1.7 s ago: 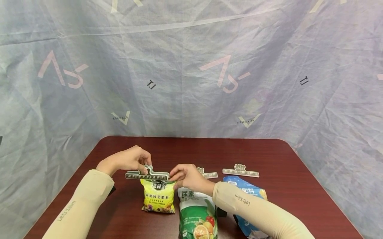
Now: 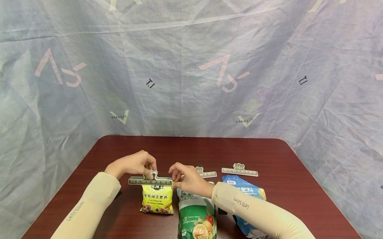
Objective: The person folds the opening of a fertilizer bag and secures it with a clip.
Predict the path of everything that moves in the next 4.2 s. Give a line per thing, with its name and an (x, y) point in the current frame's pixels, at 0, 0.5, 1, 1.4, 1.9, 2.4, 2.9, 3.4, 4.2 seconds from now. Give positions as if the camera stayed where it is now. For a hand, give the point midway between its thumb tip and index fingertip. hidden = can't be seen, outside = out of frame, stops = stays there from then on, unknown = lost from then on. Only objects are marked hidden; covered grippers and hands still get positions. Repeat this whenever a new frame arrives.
left hand: (153, 177) (153, 178) (154, 180) (154, 182) (154, 183) (153, 183) (152, 183) (158, 179) (161, 180)
right hand: (170, 181) (171, 181) (170, 178) (171, 177) (172, 178) (171, 192) (172, 195) stops

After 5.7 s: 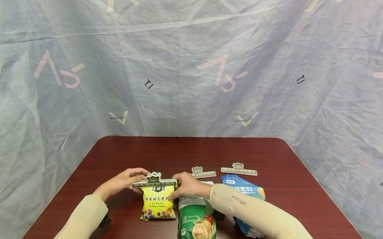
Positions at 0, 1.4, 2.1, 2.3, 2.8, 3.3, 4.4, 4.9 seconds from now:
small yellow fertilizer bag: (158, 201) (158, 203) (148, 205) (144, 206) (137, 209) (133, 209) stops
white piano-key clip: (154, 182) (155, 182) (146, 184) (142, 184) (135, 186) stops
left hand: (148, 177) (147, 190) (137, 192) (134, 192) (125, 194) (122, 194) stops
right hand: (170, 194) (169, 187) (158, 187) (155, 187) (146, 191) (140, 194) (145, 193) (148, 191)

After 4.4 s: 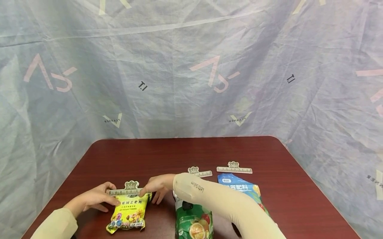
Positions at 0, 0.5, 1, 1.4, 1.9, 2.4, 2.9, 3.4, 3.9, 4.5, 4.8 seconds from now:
left hand: (116, 196) (116, 197) (125, 182) (142, 174) (161, 175) (171, 185) (172, 185) (176, 184) (178, 185) (180, 185) (181, 186)
right hand: (141, 195) (144, 192) (152, 186) (159, 185) (167, 186) (179, 186) (196, 182) (207, 178) (208, 181) (206, 182) (206, 184)

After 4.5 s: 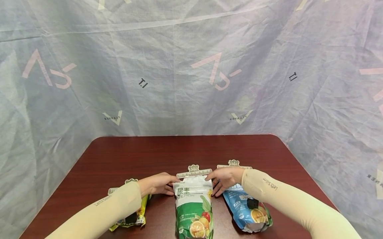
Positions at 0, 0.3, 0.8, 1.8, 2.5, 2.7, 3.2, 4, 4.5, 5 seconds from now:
green and white fertilizer bag: (194, 209) (194, 209) (194, 209) (193, 206) (193, 202) (192, 198) (192, 191) (193, 181) (194, 174) (194, 169)
left hand: (181, 183) (182, 184) (180, 187) (178, 184) (179, 176) (179, 174) (178, 167) (179, 160) (179, 155) (180, 153)
right hand: (206, 180) (207, 182) (208, 180) (208, 176) (209, 169) (209, 167) (208, 163) (209, 155) (209, 150) (210, 147)

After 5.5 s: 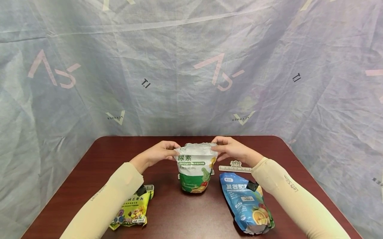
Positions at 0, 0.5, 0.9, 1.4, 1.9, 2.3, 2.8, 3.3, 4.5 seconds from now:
left hand: (181, 154) (181, 154) (181, 154) (181, 154) (181, 155) (181, 155) (180, 155) (179, 154) (175, 145)
right hand: (212, 149) (214, 143) (212, 146) (205, 158) (204, 165) (203, 164) stops

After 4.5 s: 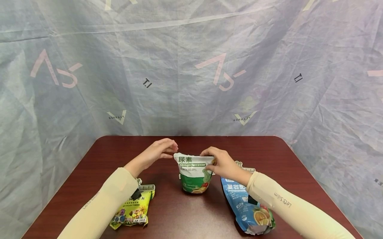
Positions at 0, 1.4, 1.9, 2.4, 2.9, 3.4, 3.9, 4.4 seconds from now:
left hand: (177, 145) (189, 160) (188, 160) (187, 160) (184, 159) stops
right hand: (203, 163) (204, 160) (205, 160) (207, 160) (209, 158) stops

